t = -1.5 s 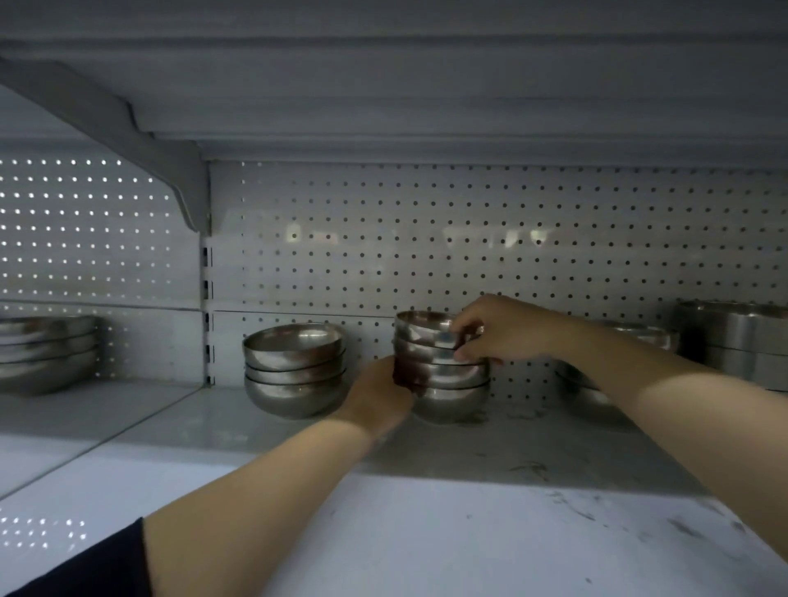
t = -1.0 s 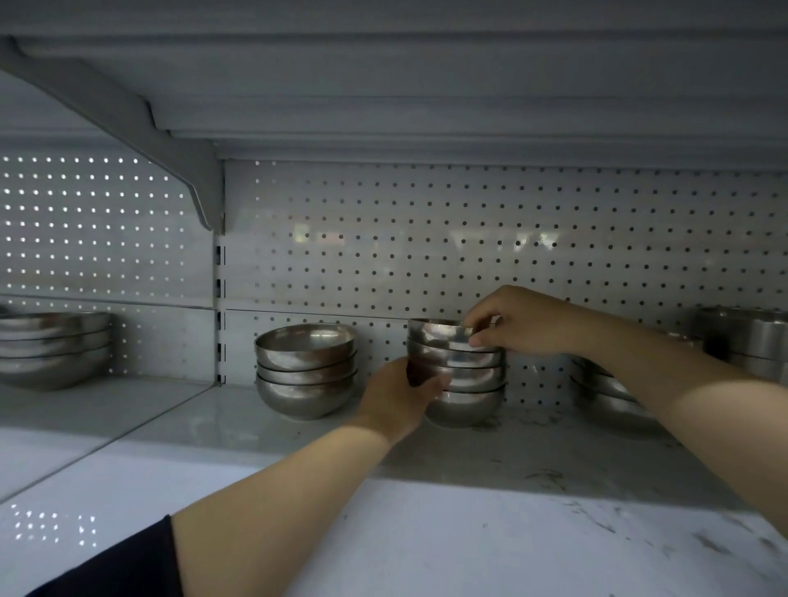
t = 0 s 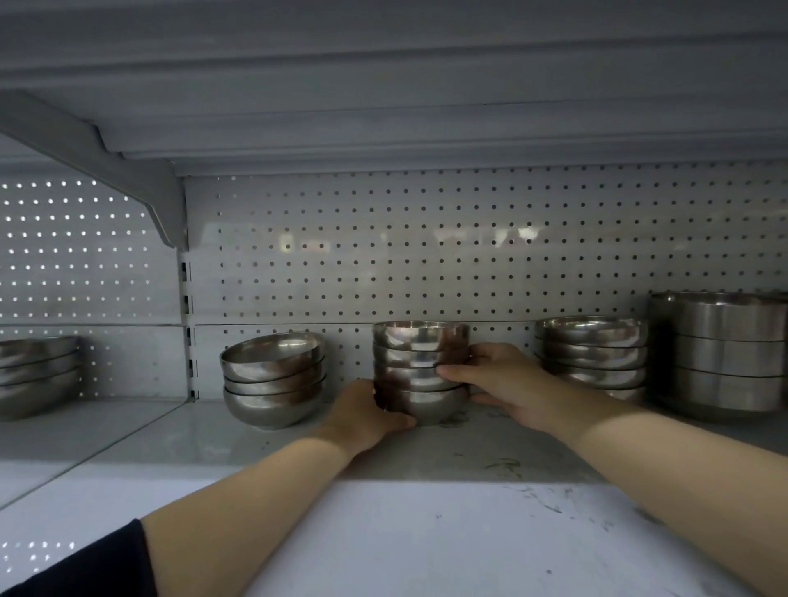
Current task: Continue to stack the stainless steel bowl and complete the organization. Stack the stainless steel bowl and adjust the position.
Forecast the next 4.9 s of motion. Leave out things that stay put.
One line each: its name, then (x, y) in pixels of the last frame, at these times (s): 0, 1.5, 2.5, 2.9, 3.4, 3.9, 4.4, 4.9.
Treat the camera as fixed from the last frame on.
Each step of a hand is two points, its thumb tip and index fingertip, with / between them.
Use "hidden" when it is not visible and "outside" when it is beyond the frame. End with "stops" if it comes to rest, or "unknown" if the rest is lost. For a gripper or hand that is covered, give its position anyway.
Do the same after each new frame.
stack of four steel bowls: (421, 372) (487, 365) stops
stack of three steel bowls: (273, 380) (273, 380) (271, 379) (279, 378) (340, 369) (336, 376) stops
left hand: (414, 418)/(406, 399) (213, 394)/(211, 342) (239, 421)/(256, 387) (249, 416)/(256, 410) (306, 413)/(312, 392) (296, 420)/(310, 402) (289, 407)/(286, 369) (40, 432)/(62, 387)
right hand: (436, 373)/(440, 361) (247, 353)/(305, 316) (256, 370)/(297, 331) (263, 385)/(296, 348) (327, 376)/(359, 341) (325, 381)/(363, 344) (323, 360)/(369, 306) (155, 401)/(204, 346)

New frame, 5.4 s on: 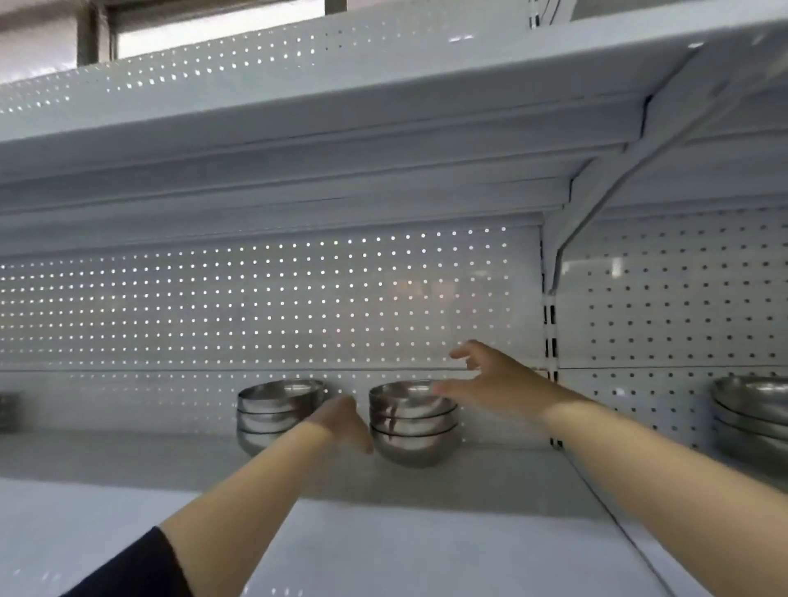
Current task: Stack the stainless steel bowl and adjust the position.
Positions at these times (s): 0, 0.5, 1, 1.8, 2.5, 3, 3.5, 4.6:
stack of three steel bowls: (415, 421) (414, 422) (433, 411) (642, 423) (650, 421) stops
stack of three steel bowls: (277, 414) (277, 414) (277, 414) (277, 414) (277, 414) (277, 414) (279, 418) (336, 383)
left hand: (369, 438)/(348, 408) (389, 467)/(383, 443) (415, 455)/(403, 447) (644, 472)/(619, 448) (533, 421)/(506, 385) (217, 401)/(231, 380) (252, 434)/(265, 425) (333, 426)/(323, 410)
right hand: (427, 381)/(443, 347) (410, 420)/(432, 385) (435, 419)/(456, 374) (669, 434)/(682, 384) (658, 375)/(679, 345) (294, 386)/(316, 356) (268, 417)/(301, 388) (351, 384)/(382, 340)

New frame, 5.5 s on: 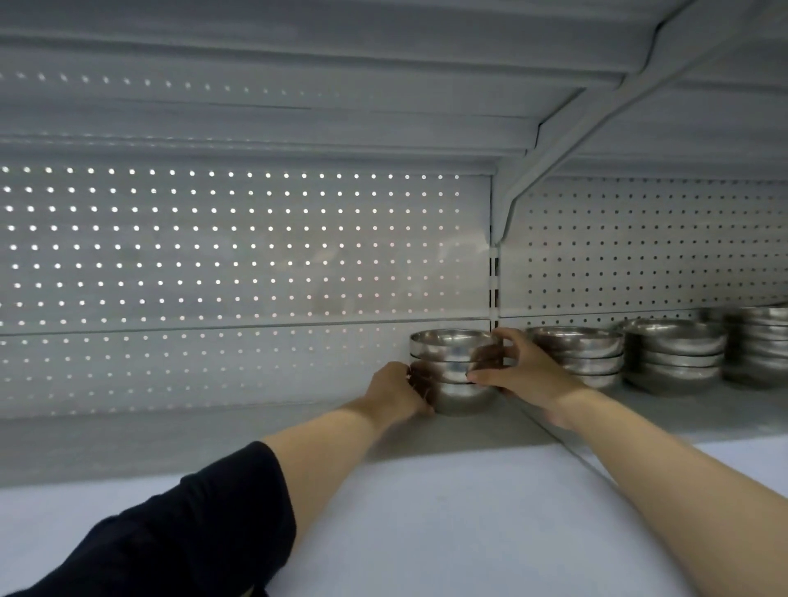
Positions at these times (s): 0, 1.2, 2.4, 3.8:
stack of three steel bowls: (457, 370) (433, 363) stops
stack of two steel bowls: outside outside outside (6, 387)
left hand: (430, 402)/(425, 398) (58, 429)/(73, 402) outside outside
right hand: (465, 379)/(485, 330) (140, 397)/(151, 379) outside outside

